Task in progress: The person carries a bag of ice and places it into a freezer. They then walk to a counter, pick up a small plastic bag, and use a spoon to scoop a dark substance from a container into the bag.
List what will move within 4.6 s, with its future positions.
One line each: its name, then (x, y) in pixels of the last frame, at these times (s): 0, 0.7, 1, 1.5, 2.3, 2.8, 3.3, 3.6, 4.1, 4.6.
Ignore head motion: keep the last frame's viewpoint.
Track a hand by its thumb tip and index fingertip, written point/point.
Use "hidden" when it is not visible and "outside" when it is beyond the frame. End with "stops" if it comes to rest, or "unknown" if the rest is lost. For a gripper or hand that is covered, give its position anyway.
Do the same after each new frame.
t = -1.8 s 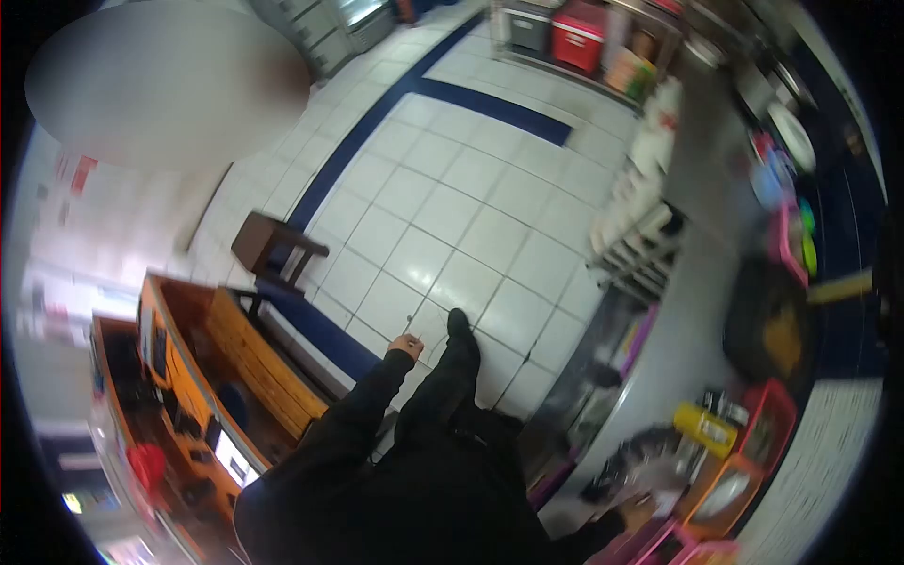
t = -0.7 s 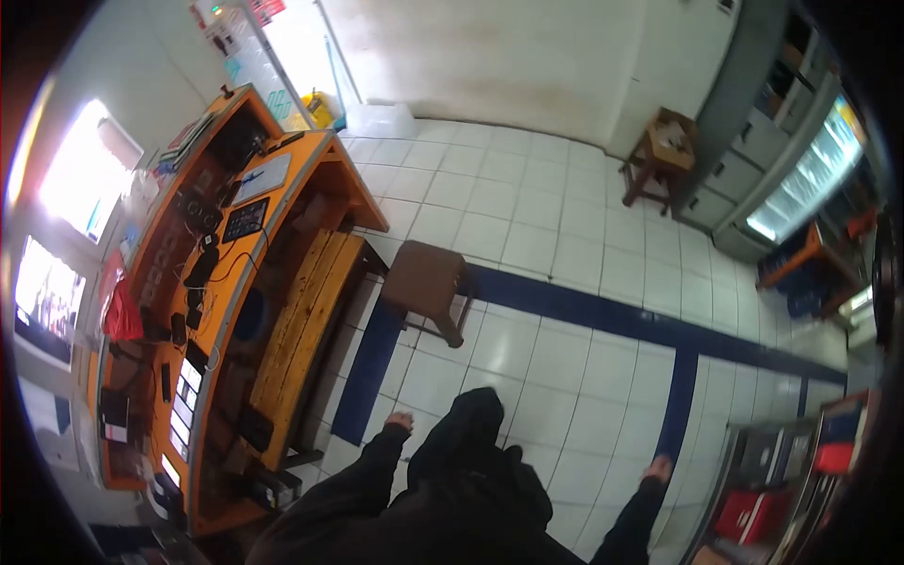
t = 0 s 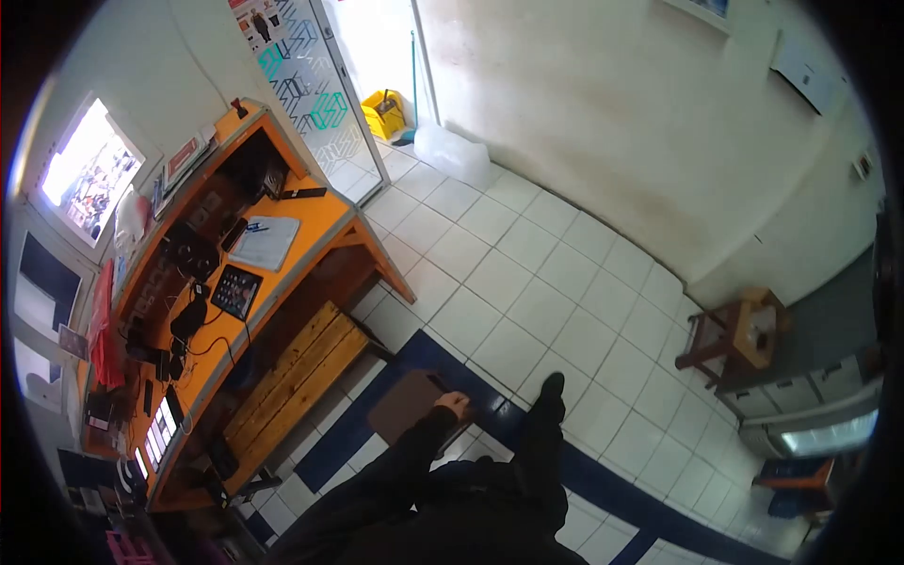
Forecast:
large clear bag of ice: (453, 155) (453, 155) (453, 155) (453, 155) (451, 155) (448, 160) (444, 158) (446, 139) (494, 116) (590, 192)
left hand: (465, 403)/(463, 404) (438, 331)/(437, 338) (416, 199)/(415, 204) (423, 129)/(417, 136) (423, 123)/(422, 125) (420, 137)/(420, 140) (402, 144)/(401, 148) (408, 104)/(408, 106) (489, 58)/(484, 59) (632, 142)/(624, 141)
right hand: (562, 522)/(551, 527) (603, 150)/(603, 157) (541, 146)/(538, 167) (478, 117)/(490, 135) (483, 162)/(485, 165) (483, 149)/(480, 158) (484, 133)/(485, 142) (489, 142)/(495, 148) (496, 133)/(489, 138) (555, 183)/(546, 194)

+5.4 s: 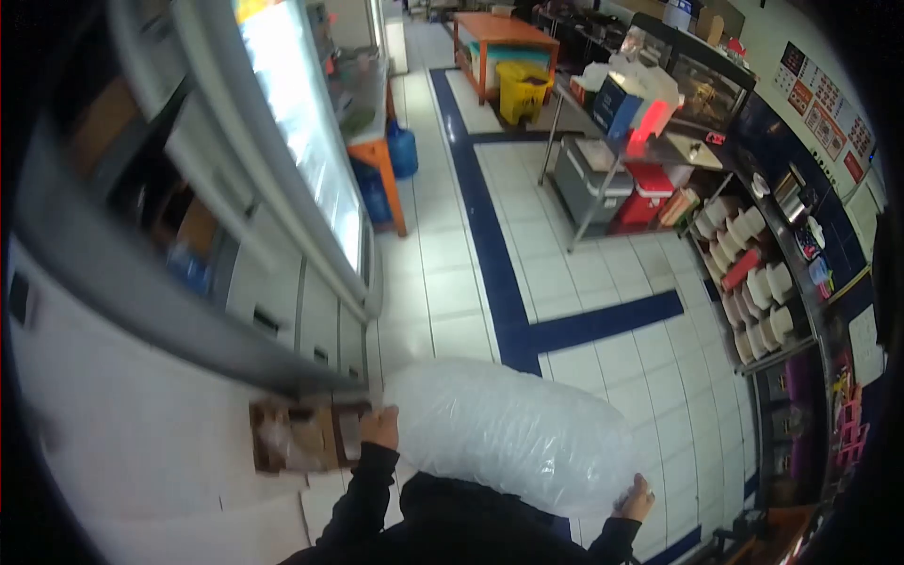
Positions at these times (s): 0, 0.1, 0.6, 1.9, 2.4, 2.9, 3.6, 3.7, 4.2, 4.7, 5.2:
large clear bag of ice: (508, 435) (518, 366) (497, 149) (440, 39) (428, 22) (420, 9) (394, 9) (392, 12) (389, 10) (388, 21) (387, 7)
left hand: (391, 407)/(386, 417) (402, 345)/(397, 357) (427, 144)/(427, 153) (409, 31)/(409, 35) (402, 13)/(404, 14) outside outside outside outside outside (401, 11)/(402, 14)
right hand: (641, 473)/(635, 480) (643, 403)/(639, 411) (579, 139)/(579, 145) (467, 20)/(468, 24) (450, 6)/(451, 9) outside outside outside outside outside outside

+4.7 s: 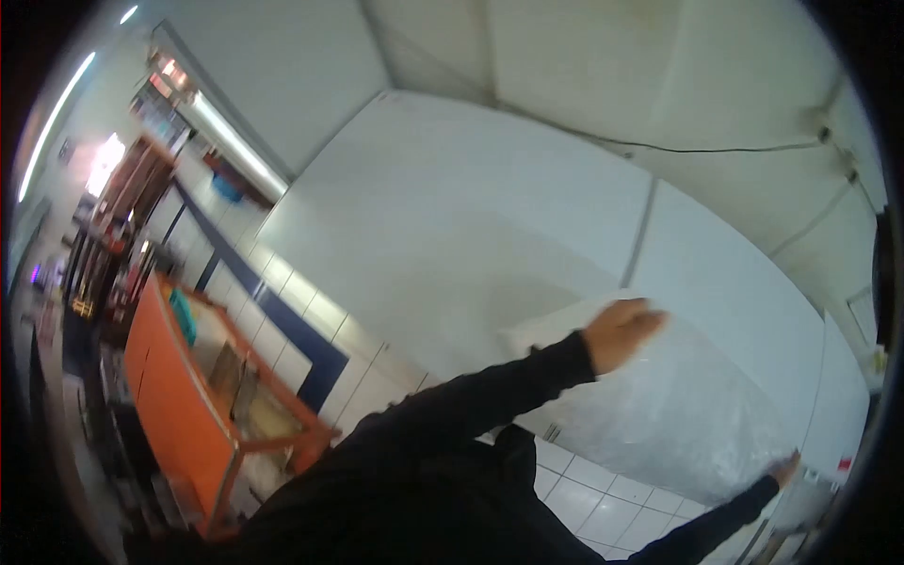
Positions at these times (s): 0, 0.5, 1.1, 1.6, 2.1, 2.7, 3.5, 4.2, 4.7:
large clear bag of ice: (657, 400) (681, 401) (673, 392) (720, 371) (733, 369) stops
white chest freezer lid: (452, 233) (452, 233) (452, 233) (452, 233) (452, 233) (449, 233) (459, 103) (472, 77) (527, 46)
left hand: (662, 318)/(648, 329) (375, 337)/(384, 343) (345, 309)/(374, 330) (346, 313)/(376, 330) (357, 312)/(375, 318) (339, 295)/(364, 293) (264, 110)/(283, 119) (400, 265)/(403, 269) (440, 296)/(438, 300)
right hand: (779, 463)/(795, 448) (694, 547)/(697, 548) (581, 371)/(621, 376) (659, 324)/(703, 318) (566, 450)/(575, 450) (507, 393)/(497, 392) (620, 234)/(625, 256) outside (693, 441)/(711, 443)

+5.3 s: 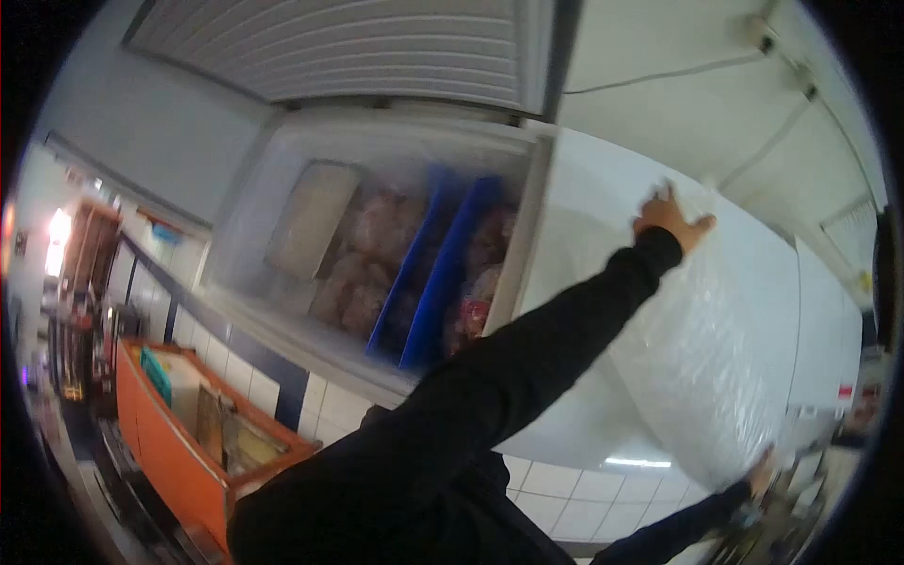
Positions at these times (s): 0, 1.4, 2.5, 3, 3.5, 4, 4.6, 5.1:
large clear bag of ice: (695, 346) (535, 341) (375, 256) (375, 256) (375, 256) (375, 256) hidden hidden
white chest freezer lid: (367, 49) (367, 49) (367, 49) (328, 3) (236, 97) (185, 266) (492, 175) (492, 175)
left hand: (707, 222)/(670, 184) (358, 222)/(373, 236) (311, 297)/(314, 304) (262, 312)/(268, 314) (282, 457)/(288, 456) (289, 479)/(294, 478) (209, 403)/(212, 403) (191, 424)/(197, 424)
right hand: (761, 459)/(771, 459) (753, 395)/(782, 395) (364, 152)/(378, 154) unknown

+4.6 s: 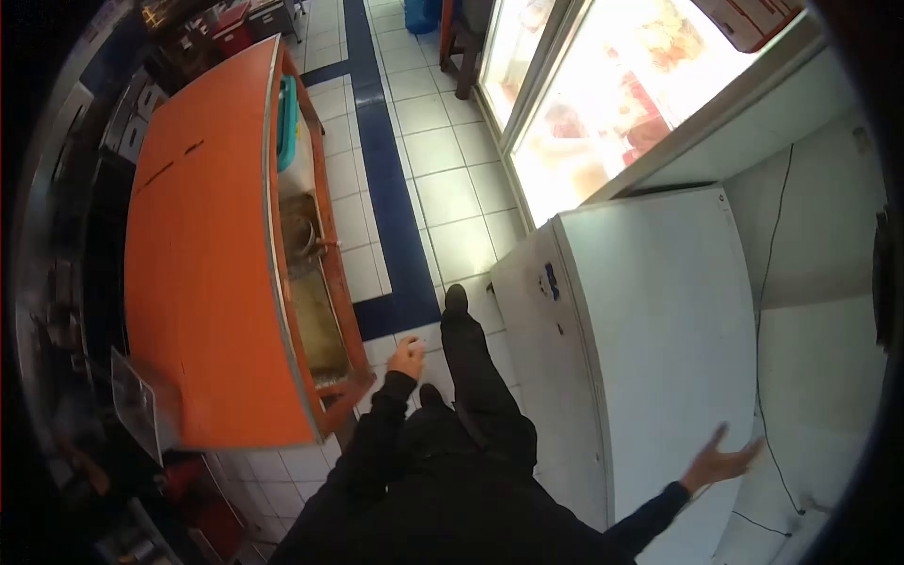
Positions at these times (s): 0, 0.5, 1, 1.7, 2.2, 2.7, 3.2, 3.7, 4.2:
left hand: (420, 346)/(415, 340) (314, 292)/(322, 301) (339, 173)/(327, 177) (319, 55)/(319, 59) outside outside outside outside outside
right hand: (730, 423)/(764, 436) (429, 65)/(440, 44) (504, 127)/(514, 136) outside/(426, 2) outside outside outside outside outside

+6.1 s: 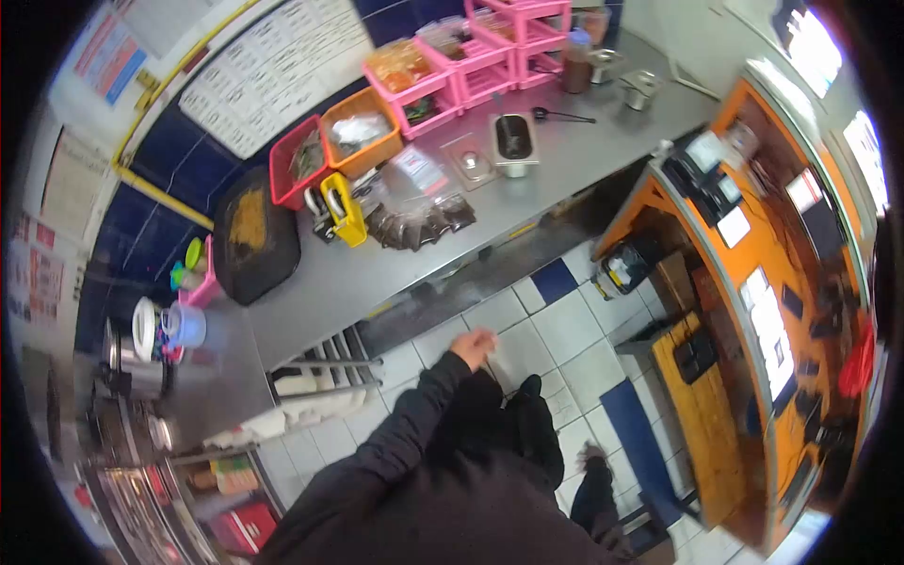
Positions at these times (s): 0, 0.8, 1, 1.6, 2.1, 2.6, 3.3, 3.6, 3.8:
small clear plastic bag: hidden (435, 183) (436, 178) (420, 133) (490, 255) (475, 267) hidden hidden hidden
left hand: (494, 339)/(492, 341) (439, 176)/(436, 177) (433, 168)/(431, 169) (422, 128)/(418, 134) (480, 238)/(482, 239) (473, 256)/(468, 255) (490, 46)/(484, 46) unknown
right hand: (589, 439)/(580, 449) (606, 302)/(607, 307) (593, 247)/(594, 249) (554, 202)/(557, 205) (567, 199)/(567, 196) (562, 201)/(560, 200) (468, 79)/(458, 62) unknown

